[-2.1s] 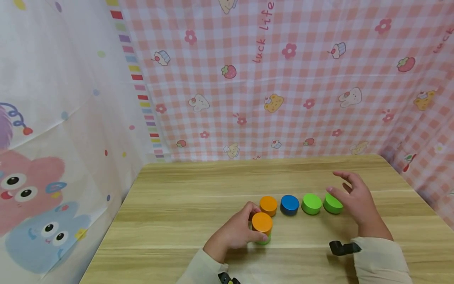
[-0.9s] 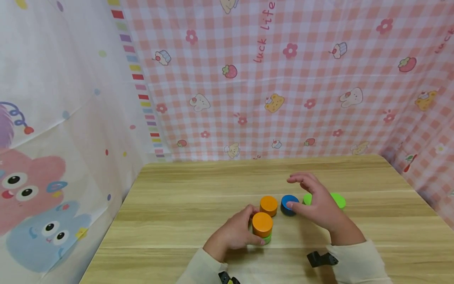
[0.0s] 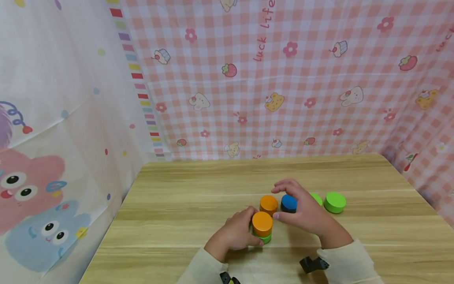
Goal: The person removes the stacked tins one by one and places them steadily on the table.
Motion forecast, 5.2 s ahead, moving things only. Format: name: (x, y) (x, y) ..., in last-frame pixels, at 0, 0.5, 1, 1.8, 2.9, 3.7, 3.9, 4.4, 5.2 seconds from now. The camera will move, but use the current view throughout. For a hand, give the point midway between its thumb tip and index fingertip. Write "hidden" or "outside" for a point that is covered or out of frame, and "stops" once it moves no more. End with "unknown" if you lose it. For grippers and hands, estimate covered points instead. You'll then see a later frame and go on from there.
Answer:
round orange tin: (262, 223) (262, 223) (262, 223) (263, 223) (271, 215) (278, 210) (280, 208) (286, 205) (293, 202)
right hand: (269, 200) (262, 208) (257, 217) (258, 220) (265, 212) (272, 206) (274, 204) (279, 202) (287, 199)

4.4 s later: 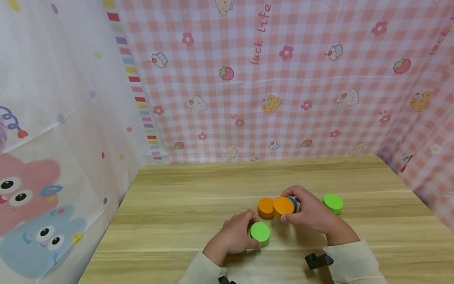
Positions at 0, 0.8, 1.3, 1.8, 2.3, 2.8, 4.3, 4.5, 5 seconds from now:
round orange tin: (284, 207) (291, 204) (296, 202) (301, 199) (307, 195) (314, 192) (340, 190) (342, 190) (351, 191)
right hand: (277, 204) (285, 201) (288, 198) (293, 195) (299, 193) (307, 189) (334, 186) (337, 186) (346, 186)

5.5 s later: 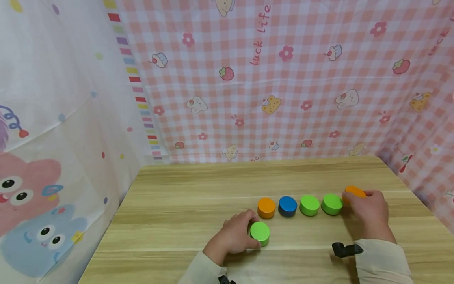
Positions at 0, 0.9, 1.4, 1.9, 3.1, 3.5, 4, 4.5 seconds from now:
round green tin: (260, 233) (260, 233) (260, 233) (260, 233) (255, 223) (250, 215) (245, 211) (242, 209)
left hand: (258, 231) (258, 231) (258, 231) (258, 231) (254, 220) (249, 212) (244, 208) (242, 207)

